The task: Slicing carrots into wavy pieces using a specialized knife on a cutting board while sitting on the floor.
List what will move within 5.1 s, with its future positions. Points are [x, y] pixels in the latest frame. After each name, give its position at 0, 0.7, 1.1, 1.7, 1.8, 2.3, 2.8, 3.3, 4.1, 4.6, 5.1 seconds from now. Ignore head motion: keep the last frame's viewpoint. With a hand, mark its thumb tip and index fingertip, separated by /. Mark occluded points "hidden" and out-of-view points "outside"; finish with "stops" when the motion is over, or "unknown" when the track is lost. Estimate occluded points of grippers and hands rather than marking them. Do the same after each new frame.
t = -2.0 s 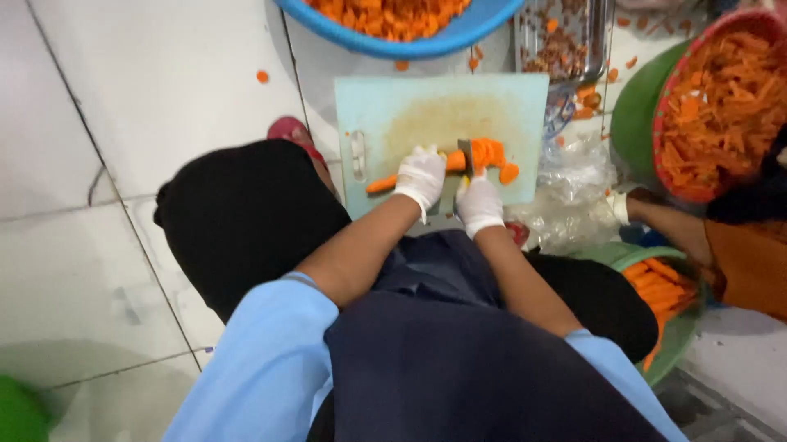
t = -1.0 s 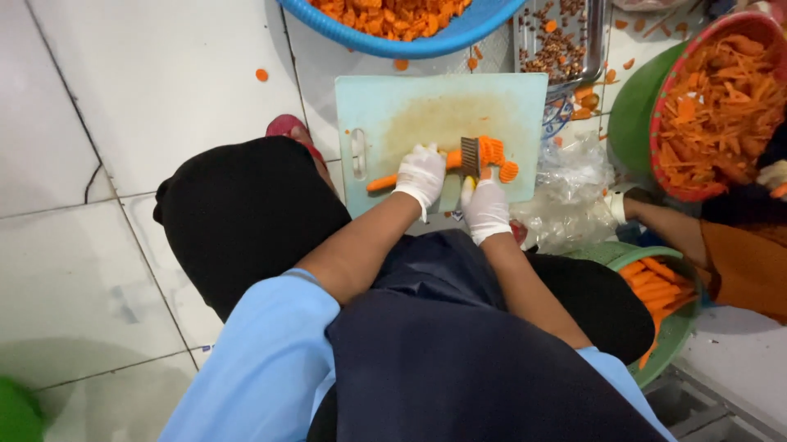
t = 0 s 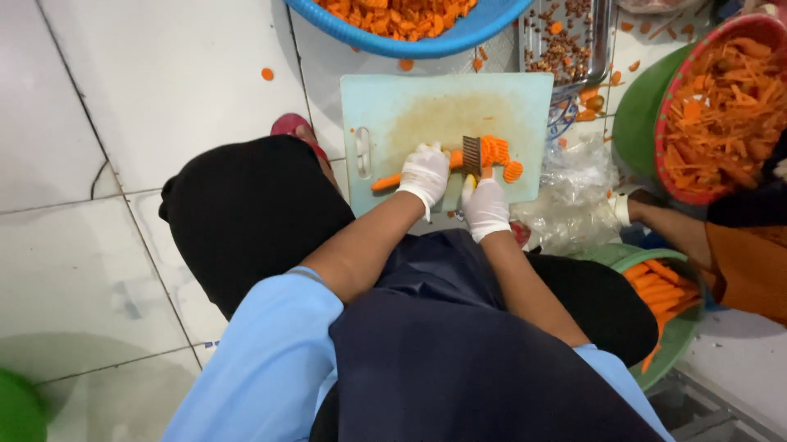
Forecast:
right hand: [468, 175]/[480, 185] [463, 179]/[476, 191] [456, 172]/[472, 171] [473, 171]/[484, 184] [471, 170]/[485, 183] [473, 174]/[486, 175] [473, 176]/[485, 177] [473, 175]/[487, 172] [468, 177]/[482, 180] [467, 177]/[481, 184] [469, 179]/[483, 176]

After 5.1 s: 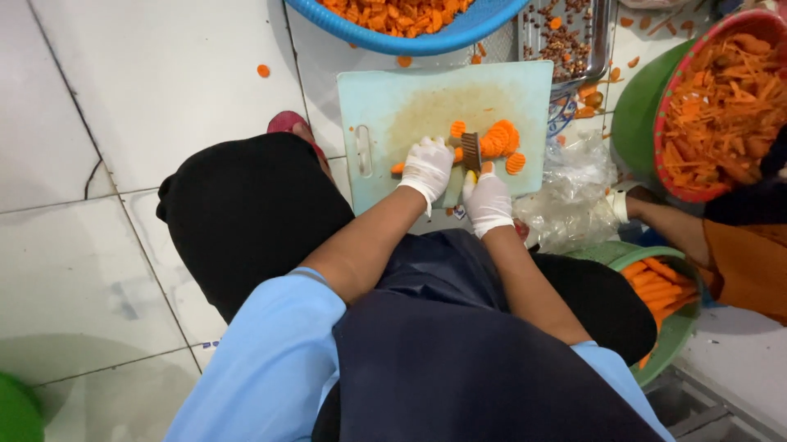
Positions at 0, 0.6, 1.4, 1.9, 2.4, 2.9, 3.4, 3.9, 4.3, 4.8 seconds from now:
left hand: [441, 151]/[444, 155] [444, 151]/[446, 156] [446, 151]/[446, 155] [432, 141]/[423, 147] stops
right hand: [470, 174]/[484, 172] [469, 175]/[484, 172] [456, 172]/[466, 184] [468, 167]/[482, 164] [465, 162]/[480, 163] [467, 166]/[483, 164] [467, 162]/[482, 166] [467, 164]/[481, 162] [461, 160]/[475, 166] [467, 161]/[480, 162]

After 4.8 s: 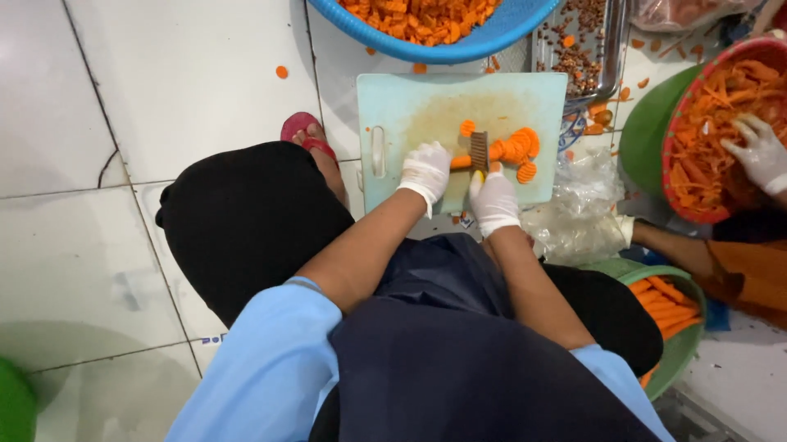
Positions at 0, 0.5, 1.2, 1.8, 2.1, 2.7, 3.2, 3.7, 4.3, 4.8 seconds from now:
left hand: [444, 153]/[436, 156] [444, 155]/[442, 163] [448, 158]/[448, 164] [449, 156]/[445, 162] [446, 154]/[444, 158] [445, 159]/[447, 162] [449, 160]/[447, 161] [451, 158]/[448, 162] [453, 158]/[453, 161] [442, 153]/[445, 158]
right hand: [478, 172]/[491, 173] [475, 173]/[487, 183] [476, 175]/[487, 190] [472, 170]/[482, 183] [474, 171]/[487, 177] [466, 170]/[476, 184] [469, 172]/[481, 181] [470, 168]/[483, 175] stops

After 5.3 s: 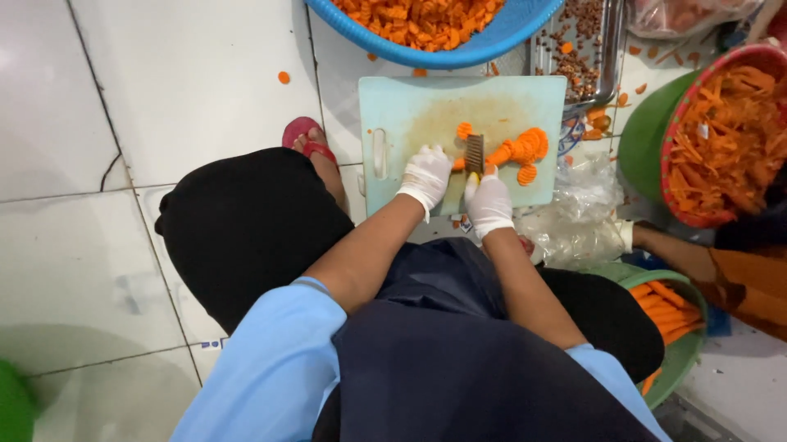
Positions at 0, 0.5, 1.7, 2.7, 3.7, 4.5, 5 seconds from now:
left hand: [446, 157]/[440, 163] [446, 158]/[440, 162] [458, 154]/[444, 154] [461, 157]/[449, 158] [457, 164]/[448, 166] [455, 159]/[447, 165] [449, 162]/[447, 167]
right hand: [472, 174]/[487, 175] [470, 171]/[483, 172] [463, 173]/[474, 185] [467, 176]/[481, 176] [464, 174]/[475, 185] [458, 171]/[468, 188] [462, 173]/[473, 183]

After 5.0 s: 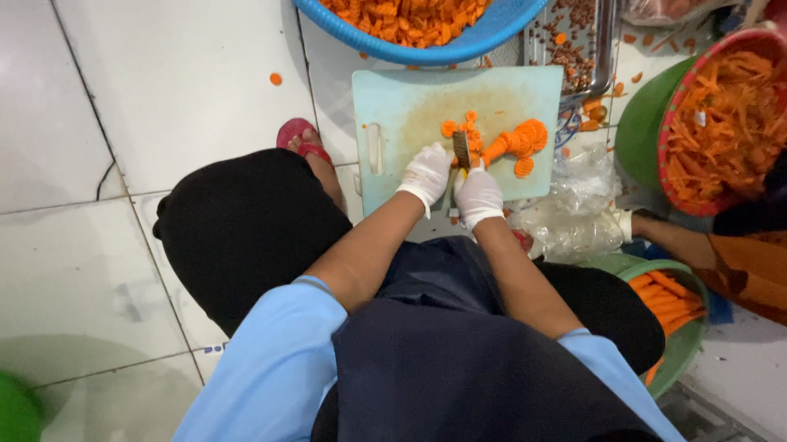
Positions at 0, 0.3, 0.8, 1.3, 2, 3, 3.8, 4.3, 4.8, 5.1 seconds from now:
crinkle-cut knife with yellow handle: [461, 152] [464, 155] [465, 156] [464, 154] [457, 149] [451, 150] [510, 186] [495, 184] [549, 180] [544, 178]
left hand: [447, 158]/[446, 163] [448, 157]/[448, 164] [448, 156]/[448, 165] [448, 156]/[449, 165] [447, 156]/[449, 162] [444, 157]/[445, 159] [524, 159]/[523, 139] [478, 165]/[474, 148] [469, 189]/[471, 187] [483, 177]/[483, 175]
right hand: [461, 169]/[472, 178] [462, 173]/[474, 188] [462, 172]/[476, 182] [463, 170]/[476, 181] [454, 165]/[467, 179] [451, 167]/[465, 176] [503, 204]/[515, 203] [489, 208]/[498, 199] [537, 202]/[546, 196] [530, 198]/[542, 199]

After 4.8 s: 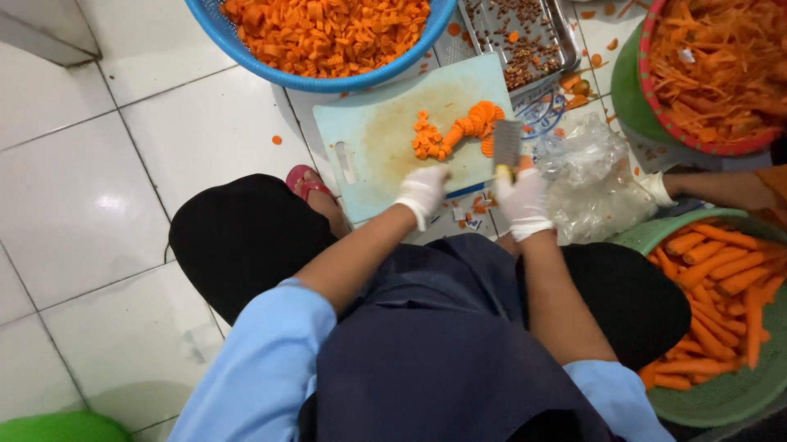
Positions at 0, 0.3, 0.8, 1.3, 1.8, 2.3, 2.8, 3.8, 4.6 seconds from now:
crinkle-cut knife with yellow handle: [505, 147] [503, 148] [495, 145] [492, 146] [487, 144] [455, 162] [413, 168] [485, 130] [499, 131]
handful of small carrot slices: [428, 139] [428, 139] [415, 137] [378, 130] [367, 126] stops
left hand: [443, 181]/[448, 179] [453, 166]/[455, 165] [421, 174]/[428, 144] [385, 148]/[386, 137] [424, 152]/[424, 153] [410, 180]/[398, 176] [402, 177]/[398, 178] [407, 139]/[394, 142] [425, 149]/[425, 140]
right hand: [500, 171]/[510, 164] [496, 171]/[511, 168] [482, 168]/[501, 160] [480, 168]/[497, 165] [477, 167]/[492, 164] [448, 177]/[466, 177] [420, 184]/[433, 177] [483, 152]/[495, 148] [486, 153]/[507, 147]

